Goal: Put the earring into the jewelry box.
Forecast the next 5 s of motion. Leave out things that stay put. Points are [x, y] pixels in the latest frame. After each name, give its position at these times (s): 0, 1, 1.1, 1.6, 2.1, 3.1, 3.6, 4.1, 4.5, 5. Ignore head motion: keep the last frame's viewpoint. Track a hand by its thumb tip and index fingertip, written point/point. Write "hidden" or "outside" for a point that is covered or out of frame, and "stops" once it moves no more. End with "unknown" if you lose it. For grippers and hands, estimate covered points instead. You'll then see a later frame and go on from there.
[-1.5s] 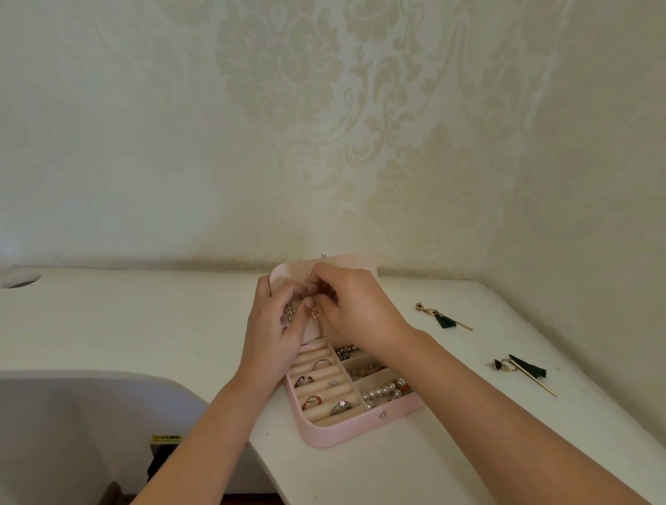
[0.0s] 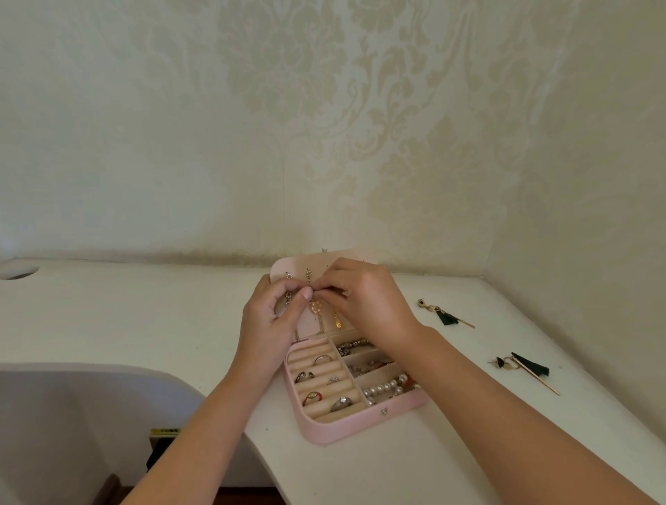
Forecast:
pink jewelry box: [349, 370] [348, 358] [350, 356] stops
small crystal stud earring: [311, 288] [311, 287] [312, 288] [290, 277] [304, 278] [333, 269] [333, 270] [335, 272] [333, 270] [331, 267]
left hand: [309, 291]/[314, 289] [308, 290]/[313, 290] [308, 291]/[314, 291] [289, 277]/[294, 281] [302, 282]/[301, 287] [333, 266]/[322, 276] stops
right hand: [312, 292]/[310, 288] [344, 255]/[341, 255] [343, 252]/[341, 254] stops

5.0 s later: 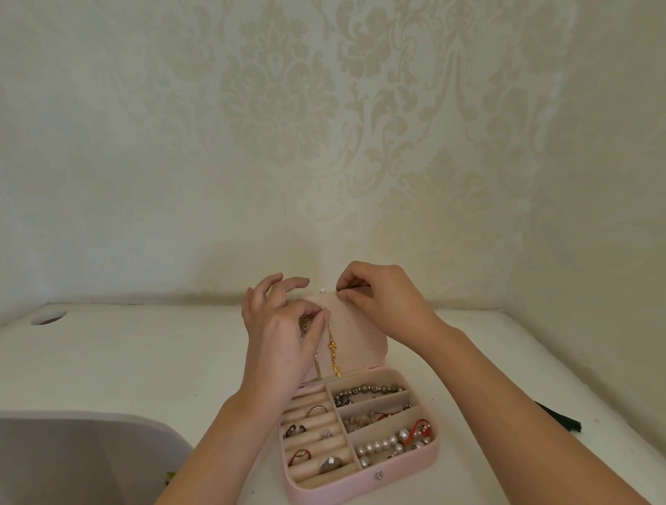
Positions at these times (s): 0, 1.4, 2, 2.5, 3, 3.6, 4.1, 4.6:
pink jewelry box: [349, 406] [351, 406] [335, 403] stops
left hand: [324, 309]/[321, 320] [327, 305]/[318, 288] [346, 325]/[339, 308] [342, 331]/[336, 315] [346, 329]/[335, 315] [339, 329]/[334, 315] stops
right hand: [343, 291]/[339, 291] [346, 290]/[341, 291] [360, 314]/[352, 311] [343, 322]/[341, 323] [346, 320]/[342, 323] [346, 320]/[344, 321] [344, 320]/[342, 323] [345, 322]/[347, 326]

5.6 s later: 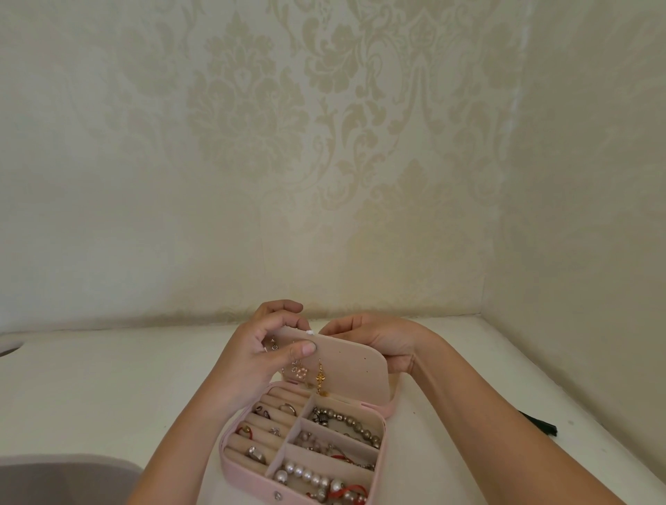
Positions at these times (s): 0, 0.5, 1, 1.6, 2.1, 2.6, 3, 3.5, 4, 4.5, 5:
green tassel earring: [436, 368] [436, 368] [436, 368] [436, 368] [436, 368] [436, 368] [436, 368] [429, 362] [435, 386] [375, 346] [348, 372]
left hand: [315, 350]/[312, 337] [315, 349]/[314, 337] [327, 340]/[320, 325] [327, 333]/[328, 327] [318, 326]/[312, 332] [300, 301]/[306, 315] [268, 315]/[282, 321] [296, 306]/[310, 309] [315, 313]/[325, 295] [351, 332]/[354, 322] [349, 328]/[350, 322]
right hand: [323, 344]/[319, 346] [319, 340]/[315, 350] [331, 320]/[328, 333] [347, 341]/[332, 338] [335, 326]/[323, 322] [405, 291]/[404, 311] [474, 350]/[446, 338] [421, 359]/[406, 348] [413, 356]/[410, 365] [373, 293]/[369, 294] [341, 318]/[336, 314]

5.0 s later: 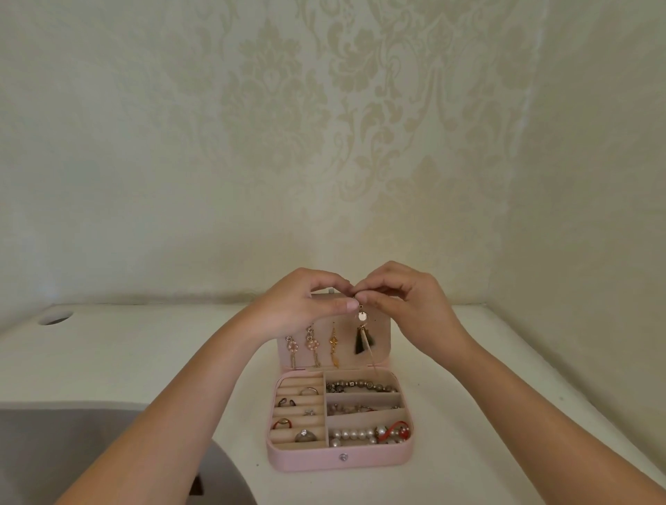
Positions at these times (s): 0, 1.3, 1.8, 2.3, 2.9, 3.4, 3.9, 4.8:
green tassel earring: [363, 331] [356, 336] [339, 340] [344, 344] [348, 345] [349, 343] [349, 340] [356, 347]
left hand: [364, 303]/[364, 299] [352, 302]/[356, 299] [349, 309]/[342, 308] [356, 306]/[344, 310] [356, 304]/[348, 305] [356, 304]/[347, 304] [362, 308]/[343, 309] [366, 334]/[352, 320]
right hand: [357, 295]/[352, 291] [378, 278]/[376, 286] [378, 284]/[375, 289] [378, 282]/[375, 288] [378, 283]/[376, 290] [378, 283]/[377, 289] [379, 281]/[377, 289] [359, 312]/[355, 318]

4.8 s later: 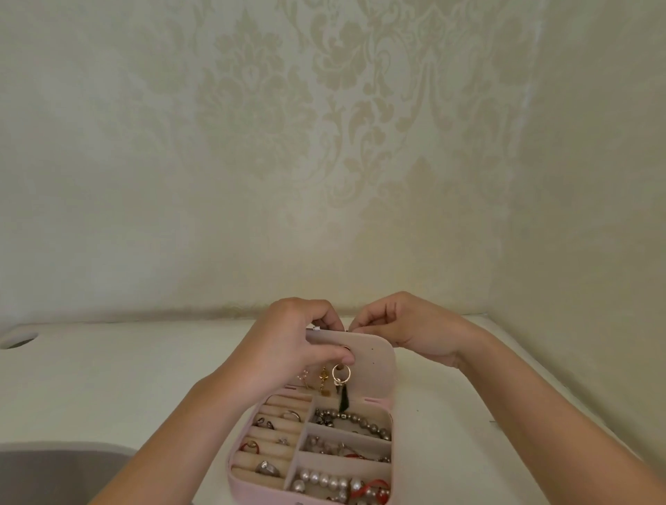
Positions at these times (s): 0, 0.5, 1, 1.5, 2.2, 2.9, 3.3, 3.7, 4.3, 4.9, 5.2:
pink jewelry box: [317, 424] [318, 428] [316, 430] [314, 430] [315, 426] [318, 423] [318, 422] [329, 416] stops
green tassel earring: [342, 387] [338, 398] [333, 398] [336, 403] [342, 386] [354, 367] [354, 364] [350, 357] [342, 363] stops
left hand: [357, 360]/[342, 344] [359, 364]/[341, 350] [355, 368]/[339, 354] [356, 369]/[340, 354] [357, 351]/[350, 339] [362, 338]/[351, 325] [362, 329]/[351, 323] [354, 316]/[337, 318] [351, 310]/[336, 310] [351, 312]/[339, 318] [350, 310]/[339, 312]
right hand: [349, 334]/[345, 341] [346, 337]/[344, 342] [348, 342]/[340, 346] [344, 340]/[337, 346] [359, 317]/[355, 335] [357, 331]/[352, 320] [361, 312]/[366, 303] [338, 350]/[353, 361] [339, 366]/[359, 380] [526, 438]/[517, 405] [494, 432]/[485, 413]

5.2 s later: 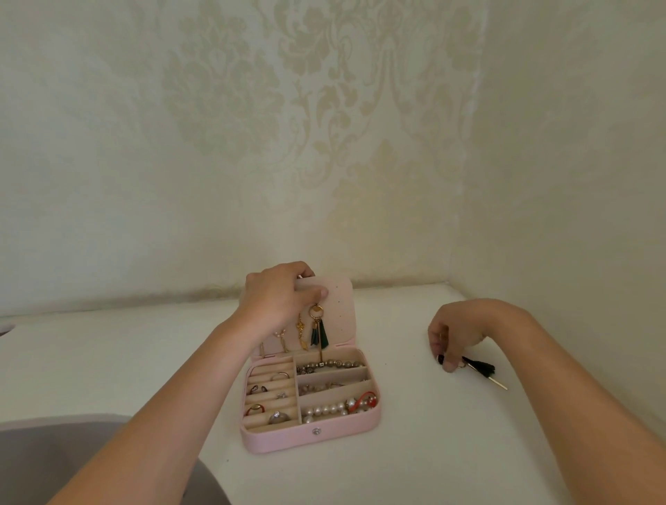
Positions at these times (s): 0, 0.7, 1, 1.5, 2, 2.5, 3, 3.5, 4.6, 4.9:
green tassel earring: [478, 368] [367, 305] [336, 321] [329, 319] [330, 325] [334, 330] [328, 327] [339, 327] [335, 338] [334, 333]
left hand: [323, 281]/[313, 282] [327, 270]/[322, 279] [336, 284]/[330, 289] [333, 285]/[332, 285] [330, 287]/[336, 286] [325, 293]/[334, 297] [326, 288]/[336, 291] [327, 288]/[329, 282] [335, 299]/[328, 304] [332, 292]/[330, 296]
right hand: [447, 374]/[440, 360] [341, 288]/[332, 271] [322, 295]/[320, 283] [327, 294]/[318, 282] [315, 298]/[318, 287] [311, 304]/[315, 291] [325, 297]/[320, 284] [328, 284]/[325, 281] [344, 285]/[342, 284] [346, 284]/[343, 284]

